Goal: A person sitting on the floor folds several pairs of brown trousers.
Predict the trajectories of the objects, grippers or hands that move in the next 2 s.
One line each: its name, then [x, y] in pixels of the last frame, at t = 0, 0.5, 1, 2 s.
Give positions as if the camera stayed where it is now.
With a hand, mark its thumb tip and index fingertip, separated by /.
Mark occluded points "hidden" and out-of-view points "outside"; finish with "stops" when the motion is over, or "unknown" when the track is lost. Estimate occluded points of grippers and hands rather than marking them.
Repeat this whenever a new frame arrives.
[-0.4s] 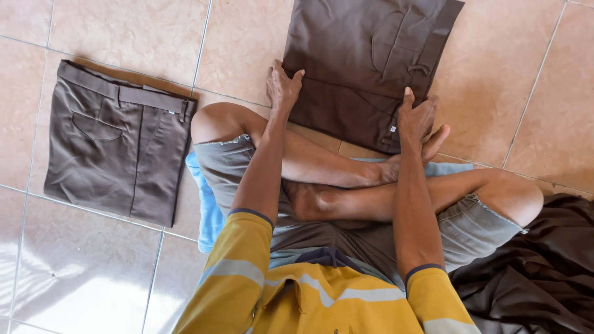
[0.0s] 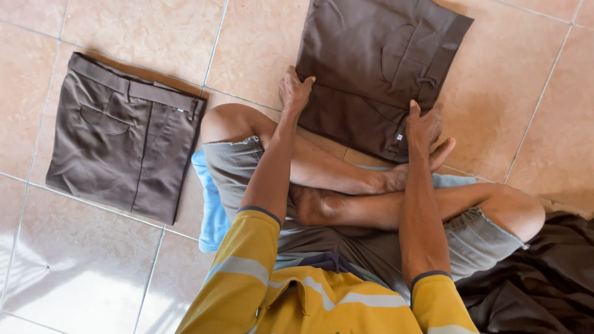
folded brown trousers: [376, 74] [372, 70] [274, 56] [120, 173]
left hand: [314, 79]/[292, 68] [309, 76]/[298, 64] [195, 78]/[193, 75] [133, 234]/[136, 233]
right hand: [411, 101]/[441, 103] [418, 93]/[433, 88] [346, 45]/[339, 29] [196, 132]/[174, 108]

